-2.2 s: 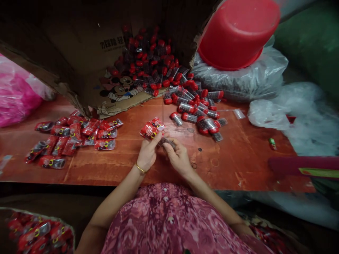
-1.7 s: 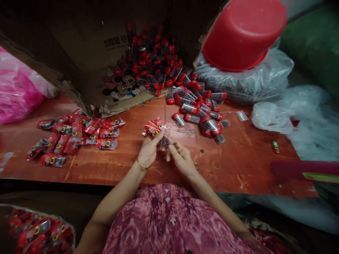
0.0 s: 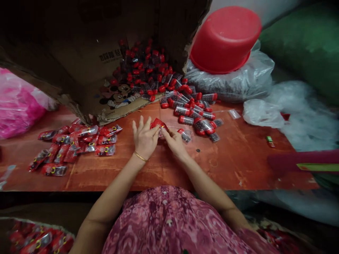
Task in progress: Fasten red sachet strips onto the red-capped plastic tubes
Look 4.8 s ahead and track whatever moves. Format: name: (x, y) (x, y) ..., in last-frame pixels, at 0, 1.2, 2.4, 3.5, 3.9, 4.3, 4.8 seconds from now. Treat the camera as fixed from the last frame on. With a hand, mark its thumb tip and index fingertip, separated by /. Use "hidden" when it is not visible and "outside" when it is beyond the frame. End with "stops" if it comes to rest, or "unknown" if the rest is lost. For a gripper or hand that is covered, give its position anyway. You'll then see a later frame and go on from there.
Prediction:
red-capped plastic tube: (184, 135) (182, 142) (171, 144) (103, 127) hidden hidden hidden
red printed sachet: (158, 126) (161, 136) (164, 137) (105, 126) hidden hidden hidden
red-capped plastic tube: (186, 120) (186, 120) (186, 120) (186, 120) (172, 121) stops
left hand: (159, 130)/(160, 126) (161, 132)/(161, 137) (174, 150)/(171, 151) (108, 126)/(118, 126) (156, 129)/(155, 125) (155, 127)/(156, 128) (156, 125)/(157, 126)
right hand: (162, 129)/(159, 133) (187, 145)/(182, 142) (176, 145)/(171, 143) (180, 125)/(186, 121) (179, 133)/(184, 125) (180, 131)/(180, 127) (171, 134)/(167, 134)

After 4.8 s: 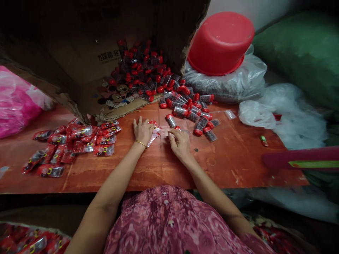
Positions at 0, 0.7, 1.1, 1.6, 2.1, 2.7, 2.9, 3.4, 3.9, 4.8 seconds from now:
red-capped plastic tube: (179, 132) (181, 132) (181, 132) (180, 131) (179, 148) (168, 146) (164, 142) (160, 138) (156, 139) (98, 130)
red printed sachet: (154, 126) (159, 126) (160, 135) (158, 134) (160, 136) (160, 137) (156, 133) (154, 130) (151, 135) (102, 129)
red-capped plastic tube: (171, 121) (171, 121) (171, 121) (171, 121) (171, 121) (171, 121) (171, 121) (171, 121) (171, 121) (179, 129)
left hand: (155, 126)/(155, 126) (159, 126)/(158, 123) (163, 135)/(162, 138) (159, 131)/(157, 136) (159, 132)/(159, 137) (168, 138)/(164, 137) (167, 137)/(164, 138) (164, 132)/(162, 136) (159, 133)/(163, 137) (119, 122)/(125, 125)
right hand: (170, 133)/(166, 134) (163, 125)/(161, 128) (166, 134)/(168, 144) (170, 136)/(173, 131) (184, 147)/(177, 149) (171, 143)/(167, 145) (170, 140)/(168, 142) (165, 138)/(166, 139) (159, 142)/(161, 140) (178, 132)/(178, 126)

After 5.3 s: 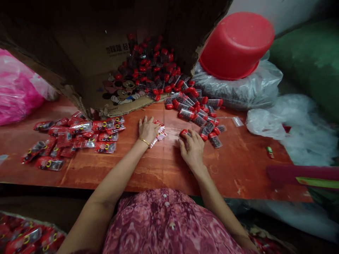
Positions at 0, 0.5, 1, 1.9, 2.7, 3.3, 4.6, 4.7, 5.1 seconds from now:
red-capped plastic tube: (186, 135) (189, 137) (189, 137) (189, 137) (189, 137) (186, 139) (178, 153) (178, 151) (174, 150)
red printed sachet: (157, 126) (162, 131) (166, 126) (166, 135) (167, 139) (165, 137) (168, 145) (168, 144) (164, 141)
left hand: (159, 126)/(160, 125) (159, 128)/(159, 125) (158, 133)/(154, 125) (170, 136)/(167, 140) (169, 135)/(168, 140) (162, 133)/(163, 137) (167, 136)/(165, 141) (167, 137)/(166, 140) (170, 139)/(167, 139)
right hand: (181, 140)/(181, 135) (161, 129)/(162, 133) (169, 132)/(166, 134) (171, 139)/(173, 149) (172, 139)/(171, 147) (184, 143)/(189, 139) (176, 159)/(179, 149) (176, 157)/(180, 147) (170, 155)/(173, 147)

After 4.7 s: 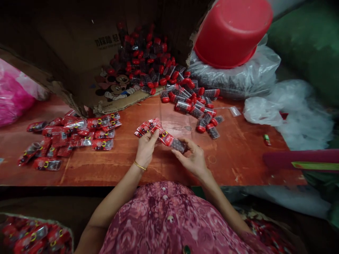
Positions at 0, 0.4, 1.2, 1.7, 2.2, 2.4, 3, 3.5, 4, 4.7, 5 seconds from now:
red-capped plastic tube: (174, 144) (170, 143) (166, 141) (160, 139) (143, 135) (96, 136) hidden hidden hidden hidden hidden
red printed sachet: (165, 138) (160, 135) (157, 130) (153, 129) (139, 133) (94, 136) hidden hidden hidden hidden hidden
red-capped plastic tube: (204, 123) (204, 123) (204, 123) (204, 123) (204, 123) (204, 123) (203, 123) (180, 134) (184, 132) stops
red printed sachet: hidden hidden hidden hidden hidden hidden hidden (154, 124) (158, 123) (161, 133) (160, 136)
left hand: (163, 130)/(162, 134) (166, 132)/(163, 132) (166, 132)/(166, 131) (161, 129)/(161, 130) (148, 133)/(151, 136) (99, 129)/(110, 134) (90, 136)/(87, 147) (157, 126)/(156, 121) (154, 123)/(155, 120) (164, 135)/(163, 138) (164, 137)/(163, 139)
right hand: (174, 150)/(177, 140) (167, 148)/(170, 140) (162, 146)/(164, 136) (162, 146)/(163, 135) (150, 142)/(156, 141) (158, 138)/(159, 142) (197, 126)/(200, 124) (174, 138)/(175, 134) (160, 126)/(158, 124) (163, 135)/(161, 141) (162, 139)/(162, 146)

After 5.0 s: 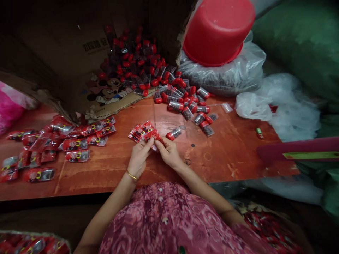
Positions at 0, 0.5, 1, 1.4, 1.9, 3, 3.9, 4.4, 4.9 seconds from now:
red-capped plastic tube: (173, 134) (173, 134) (172, 136) (164, 156) (157, 152) (152, 143) (96, 141) hidden hidden
red printed sachet: (153, 138) (150, 140) (152, 139) (154, 141) (151, 140) (148, 135) (94, 141) hidden hidden
red-capped plastic tube: hidden hidden hidden hidden hidden hidden (182, 129) (177, 127) (176, 129)
left hand: (157, 139)/(157, 141) (155, 139)/(153, 141) (151, 133)/(151, 137) (154, 135)/(155, 138) (160, 140)/(156, 139) (156, 136)/(156, 139) (101, 135)/(110, 136) (151, 133)/(149, 128) (148, 128)/(150, 127)
right hand: (155, 140)/(156, 147) (157, 142)/(154, 146) (176, 140)/(173, 137) (172, 154)/(169, 156) (166, 150)/(163, 152) (156, 144)/(155, 144) (174, 127)/(181, 121) (174, 132)/(177, 123) (172, 133)/(171, 130)

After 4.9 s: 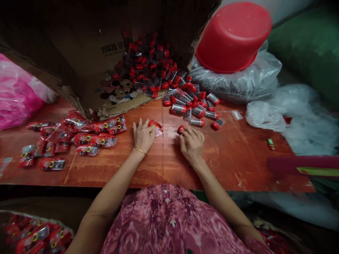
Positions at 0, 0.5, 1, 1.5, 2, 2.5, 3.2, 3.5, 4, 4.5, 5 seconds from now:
red-capped plastic tube: (184, 131) (187, 131) (187, 131) (185, 134) (181, 148) (175, 145) (170, 139) (165, 142) (154, 144) (121, 144) (114, 146)
red printed sachet: (155, 127) (162, 128) (165, 135) (162, 134) (164, 138) (165, 140) (159, 131) (154, 134) (146, 139) (117, 142) (112, 145)
left hand: (155, 128)/(158, 128) (159, 132)/(159, 136) (166, 132)/(163, 135) (161, 130)/(160, 135) (162, 131)/(162, 135) (164, 133)/(163, 137) (169, 136)/(165, 135) (166, 135)/(162, 136) (159, 139)/(161, 142) (128, 145)/(131, 145) (144, 148)/(147, 152)
right hand: (180, 135)/(179, 132) (165, 130)/(166, 140) (169, 134)/(166, 144) (186, 137)/(184, 136) (183, 154)/(181, 146) (179, 150)/(176, 145) (170, 146)/(170, 133) (166, 148)/(165, 136) (160, 146)/(161, 145) (135, 144)/(142, 141) (181, 120)/(174, 120)

